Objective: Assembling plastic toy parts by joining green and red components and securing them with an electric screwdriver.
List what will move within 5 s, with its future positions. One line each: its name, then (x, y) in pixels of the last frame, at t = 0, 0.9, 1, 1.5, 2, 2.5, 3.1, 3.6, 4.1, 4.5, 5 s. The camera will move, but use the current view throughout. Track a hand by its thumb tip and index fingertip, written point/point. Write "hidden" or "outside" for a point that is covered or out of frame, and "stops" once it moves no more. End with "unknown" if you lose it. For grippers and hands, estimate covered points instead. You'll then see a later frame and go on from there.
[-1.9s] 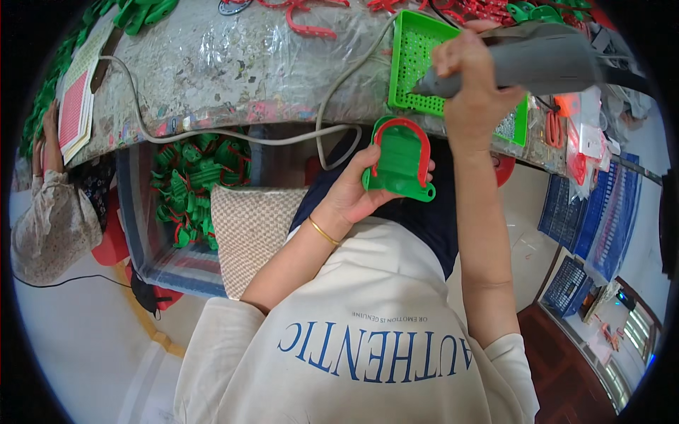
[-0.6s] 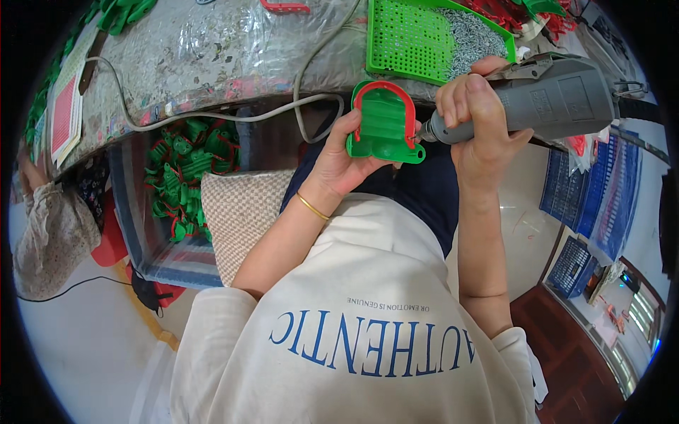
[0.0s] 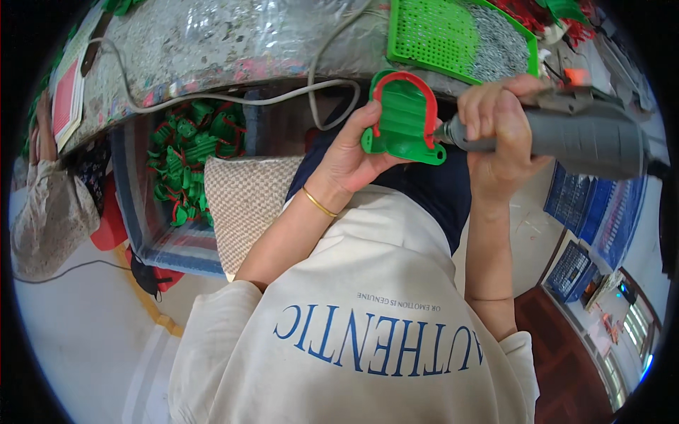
green plastic toy jaw: hidden outside outside outside outside (252, 57) (259, 62) (281, 60) (427, 60) (437, 66) (447, 60)
red U-shaped teeth strip: outside outside outside outside outside outside outside outside (428, 34) (453, 57) (453, 53)
left hand: (373, 97)/(415, 98) (181, 129)/(162, 123) (194, 77)/(175, 60) outside (294, 38)/(286, 27) (197, 82)/(270, 26) (213, 78)/(265, 41) (226, 71)/(279, 34) (375, 43)/(425, 33) (409, 58)/(422, 33) (425, 49)/(428, 24)

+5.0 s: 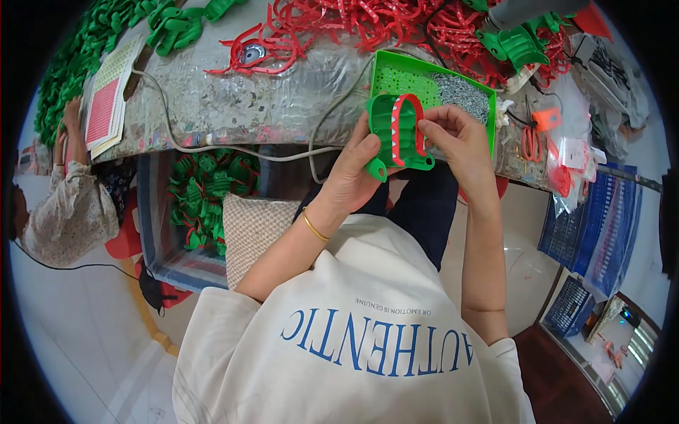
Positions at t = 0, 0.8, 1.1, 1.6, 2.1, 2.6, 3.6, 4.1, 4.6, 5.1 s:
gray electric screwdriver: (525, 10) (525, 10) (525, 10) (525, 10) (535, 20) (490, 51) (444, 81) (447, 91) (447, 112) (426, 107)
green plastic toy jaw: (396, 135) (394, 140) (393, 144) (388, 151) (388, 164) (386, 175) stops
red U-shaped teeth strip: (406, 125) (403, 131) (399, 133) (388, 135) (387, 147) (385, 158) (384, 155) (385, 158) stops
left hand: (373, 133)/(388, 105) (381, 143)/(384, 106) (388, 151)/(382, 108) (369, 147)/(400, 135) (361, 153)/(405, 151) (366, 164)/(407, 162) (366, 161)/(406, 164) unknown
right hand: (421, 123)/(421, 119) (418, 128)/(419, 125) (417, 132)/(418, 129) (415, 142)/(420, 134) (535, 31)/outside (503, 50)/(499, 43) (415, 74)/(418, 70) (436, 83)/(439, 70) (430, 97)/(432, 93) (441, 100)/(443, 85)

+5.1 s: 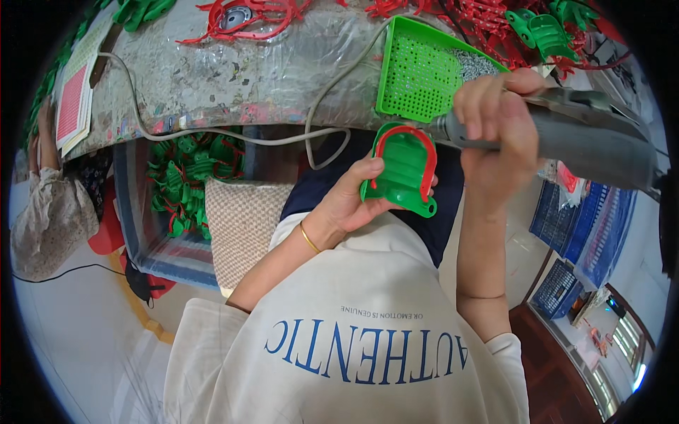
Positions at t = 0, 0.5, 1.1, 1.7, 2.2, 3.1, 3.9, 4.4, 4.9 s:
gray electric screwdriver: (552, 134) (511, 87) (489, 65) (532, 108) (532, 190) (588, 222) (491, 58) (507, 73) (493, 178)
green plastic toy jaw: (402, 170) (398, 166) (396, 163) (390, 162) (390, 164) (382, 173) (375, 160) (378, 159) (388, 170)
red U-shaped teeth strip: (405, 153) (401, 150) (398, 148) (392, 146) (391, 147) (383, 157) (377, 144) (379, 143) (386, 151)
left hand: (381, 158)/(419, 146) (375, 149)/(416, 150) (373, 149)/(414, 147) (367, 149)/(409, 145) (362, 151)/(405, 144) (360, 160)/(399, 150) (342, 138)/(397, 143) (345, 136)/(398, 141) (357, 140)/(400, 138)
right hand: (505, 94)/(507, 74) (454, 60)/(458, 50) (435, 45)/(441, 36) (500, 73)/(494, 56) (488, 154)/(493, 135) (563, 193)/(565, 158) (434, 38)/(440, 33) (464, 38)/(469, 30) (438, 136)/(440, 103)

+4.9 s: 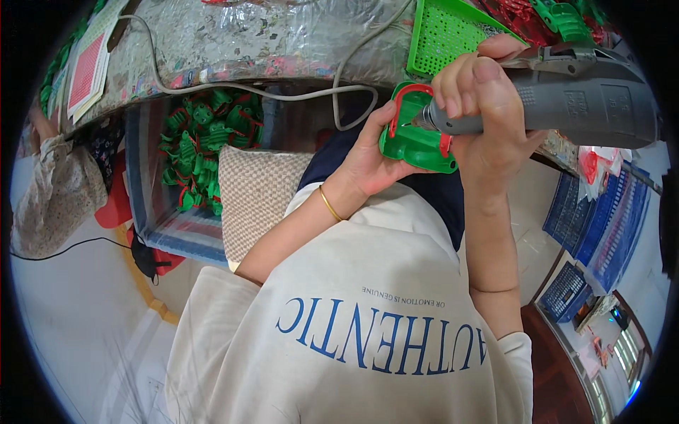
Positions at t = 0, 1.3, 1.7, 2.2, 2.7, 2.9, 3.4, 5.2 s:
gray electric screwdriver: (543, 104) (577, 141) hidden hidden hidden hidden hidden hidden
green plastic toy jaw: (418, 131) (343, 126) hidden hidden hidden hidden hidden hidden
red U-shaped teeth strip: (417, 112) (356, 111) hidden hidden hidden hidden hidden hidden
green plastic toy jaw: hidden hidden hidden hidden hidden hidden outside (467, 154)
red U-shaped teeth strip: hidden hidden hidden hidden hidden hidden (288, 27) (492, 153)
left hand: (388, 97)/(430, 102) (338, 109)/(347, 84) (196, 128)/(195, 125) unknown

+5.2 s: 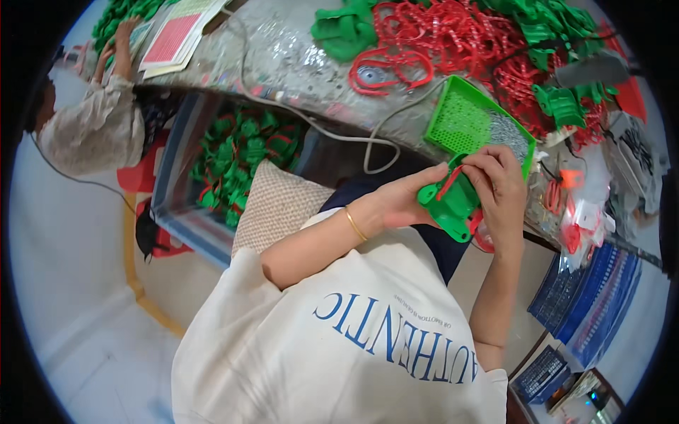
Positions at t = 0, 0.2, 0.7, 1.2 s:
green plastic toy jaw: (451, 201) (443, 186) (448, 174) (450, 169)
red U-shaped teeth strip: (460, 189) (449, 172) (457, 166) (465, 166)
left hand: (443, 163)/(467, 175) (426, 152)/(457, 163) (431, 150)/(459, 161) (440, 167)/(449, 139)
right hand: (473, 171)/(474, 160) (470, 159)/(478, 142) (473, 177)/(475, 168) (471, 171)/(472, 166)

